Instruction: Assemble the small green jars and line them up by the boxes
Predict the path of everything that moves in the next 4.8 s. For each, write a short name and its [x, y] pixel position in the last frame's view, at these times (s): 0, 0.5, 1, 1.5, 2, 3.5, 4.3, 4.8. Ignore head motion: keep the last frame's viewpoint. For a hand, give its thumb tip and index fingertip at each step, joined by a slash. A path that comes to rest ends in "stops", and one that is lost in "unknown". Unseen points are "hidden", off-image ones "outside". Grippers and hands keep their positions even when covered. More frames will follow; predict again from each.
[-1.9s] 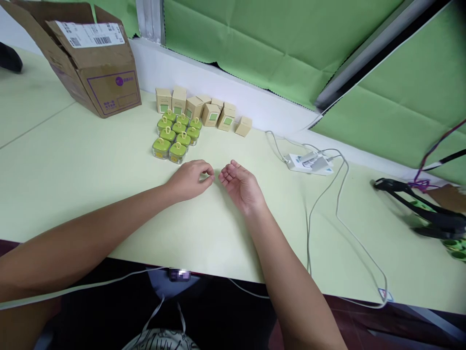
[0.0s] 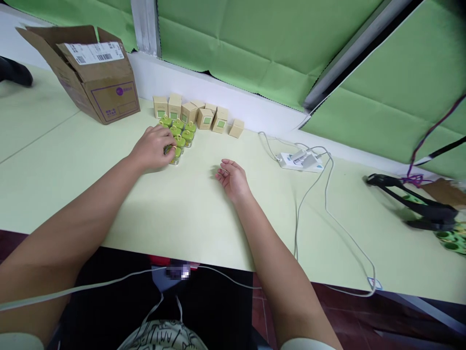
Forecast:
green jar lid: [175, 152] [177, 152] [182, 156] [198, 181] [200, 180] [214, 169] stops
clear jar body with yellow label: [175, 160] [176, 160] [180, 164] hidden hidden [193, 167] stops
left hand: [174, 149]/[175, 149] [174, 148]/[176, 150] [180, 153]/[181, 155] [200, 173]/[201, 175] [207, 174]/[204, 168] [211, 167]/[208, 162] [207, 174]/[213, 172] [207, 175]/[208, 176]
right hand: [220, 164]/[224, 162] [220, 164]/[224, 162] [214, 168]/[216, 166] [202, 174]/[198, 172] [206, 172]/[203, 173] [212, 169]/[218, 166] [208, 167]/[210, 160] [205, 170]/[206, 162]

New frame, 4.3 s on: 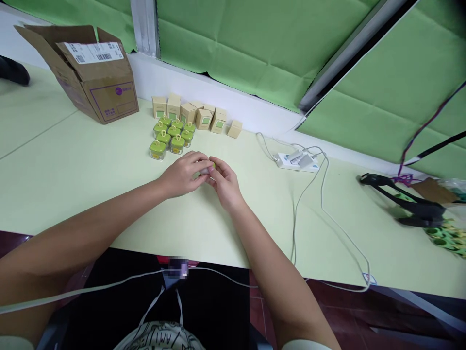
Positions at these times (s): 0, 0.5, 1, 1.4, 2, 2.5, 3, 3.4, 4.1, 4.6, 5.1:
white plastic jar insert: [206, 170] [205, 173] [203, 173] [205, 174] [201, 164] [198, 169] [198, 167] hidden hidden [195, 172] [195, 178]
small yellow loop handle: hidden hidden hidden hidden [224, 163] [218, 168] [212, 172] [212, 167] hidden hidden hidden
left hand: [206, 173]/[213, 171] [206, 174]/[207, 175] [206, 175]/[207, 174] [205, 176]/[209, 174] [203, 169]/[206, 163] [208, 179]/[210, 167] [206, 171]/[209, 172] [206, 170]/[207, 173] [206, 172]/[207, 177] [206, 172]/[211, 171] [205, 177]/[209, 182]
right hand: [208, 166]/[209, 159] [205, 169]/[205, 161] [203, 170]/[204, 162] [204, 170]/[205, 161] [219, 163]/[223, 160] [215, 162]/[212, 165] [217, 161]/[214, 164] [215, 162]/[215, 164] [211, 167]/[213, 168] [213, 160]/[212, 165] [208, 166]/[206, 164]

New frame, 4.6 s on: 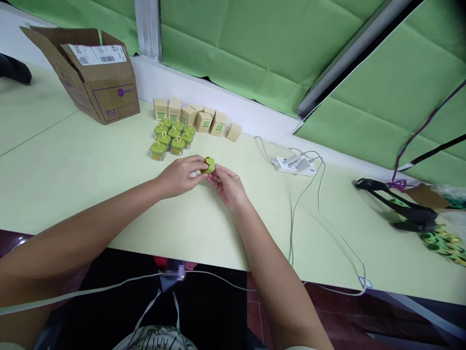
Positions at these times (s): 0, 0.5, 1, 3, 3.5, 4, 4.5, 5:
green jar lid: [209, 165] [210, 173] [211, 173] [211, 179] stops
left hand: [205, 174]/[210, 172] [205, 178]/[209, 183] [203, 172]/[205, 174] [191, 173]/[189, 178] [192, 172]/[189, 178] [194, 169]/[199, 167] [195, 175]/[209, 161] [186, 175]/[186, 172]

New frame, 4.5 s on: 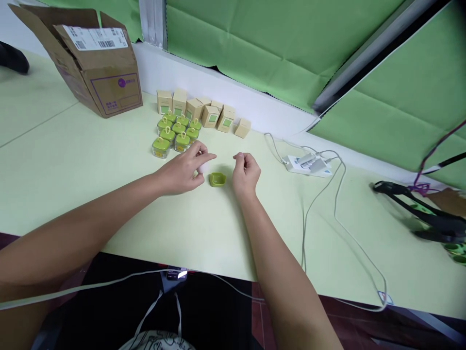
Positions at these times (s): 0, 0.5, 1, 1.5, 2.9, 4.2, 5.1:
green jar lid: [217, 179] [217, 179] [217, 179] [217, 179] [216, 181] [210, 178] [205, 161]
small yellow loop handle: [197, 179] [197, 179] [199, 177] hidden hidden [229, 158] [225, 154]
left hand: [200, 174]/[215, 159] [190, 174]/[190, 171] [190, 175]/[191, 173] [194, 172]/[194, 158] [213, 189]/[216, 181] [210, 186]/[214, 176] [204, 171]/[211, 156]
right hand: [241, 152]/[234, 159] [210, 167]/[211, 171] [201, 176]/[201, 178] [225, 160]/[227, 164] [222, 164]/[225, 167] [227, 156]/[230, 157] [226, 153]/[228, 152]

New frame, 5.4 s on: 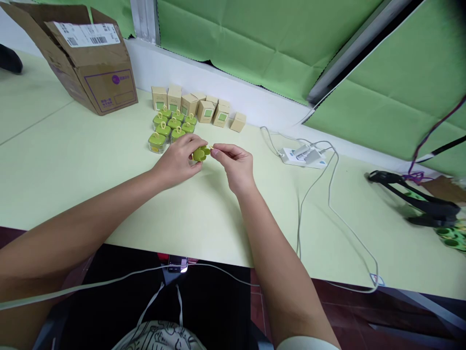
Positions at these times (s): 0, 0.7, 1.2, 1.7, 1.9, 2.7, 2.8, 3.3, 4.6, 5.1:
green jar lid: [200, 154] [203, 153] [202, 155] [201, 153] [201, 154] [210, 156] [210, 156] [210, 154] [209, 155] [193, 135]
left hand: [197, 161]/[207, 147] [200, 157]/[212, 146] [201, 158]/[214, 145] [198, 157]/[213, 143] [199, 159]/[214, 143] [202, 162]/[218, 148] [202, 162]/[218, 147] [202, 161]/[219, 146] [204, 163]/[217, 148] [197, 147]/[197, 126]
right hand: [211, 150]/[215, 147] [210, 155]/[202, 155] [210, 155]/[203, 151] [210, 156]/[200, 149] [211, 155]/[202, 152] [205, 150]/[207, 156] [205, 150]/[208, 157] [207, 151]/[209, 155] [206, 152]/[206, 159] [199, 163]/[194, 158]

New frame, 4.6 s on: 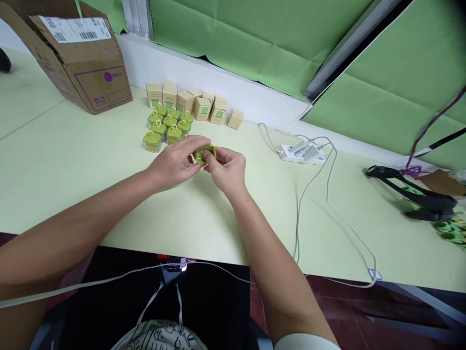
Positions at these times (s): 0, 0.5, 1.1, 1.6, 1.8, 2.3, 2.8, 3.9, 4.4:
green jar lid: [205, 154] [188, 133] [188, 136] [192, 149] [193, 152] [196, 143] [196, 140] [196, 145] [196, 145]
white plastic jar insert: hidden [183, 163] [192, 164] [210, 142] [205, 145] stops
left hand: [200, 162]/[212, 146] [192, 145]/[192, 123] [192, 148]/[192, 127] [194, 159]/[199, 142] [196, 162]/[201, 147] [202, 159]/[199, 138] [199, 152]/[198, 137] [201, 149]/[201, 146] [202, 148]/[201, 150]
right hand: [201, 150]/[202, 158] [195, 161]/[190, 157] [188, 168]/[187, 159] [207, 147]/[213, 136] [203, 150]/[207, 139] [205, 148]/[207, 140] [203, 148]/[205, 138] [201, 151]/[201, 144] [197, 152]/[206, 143]

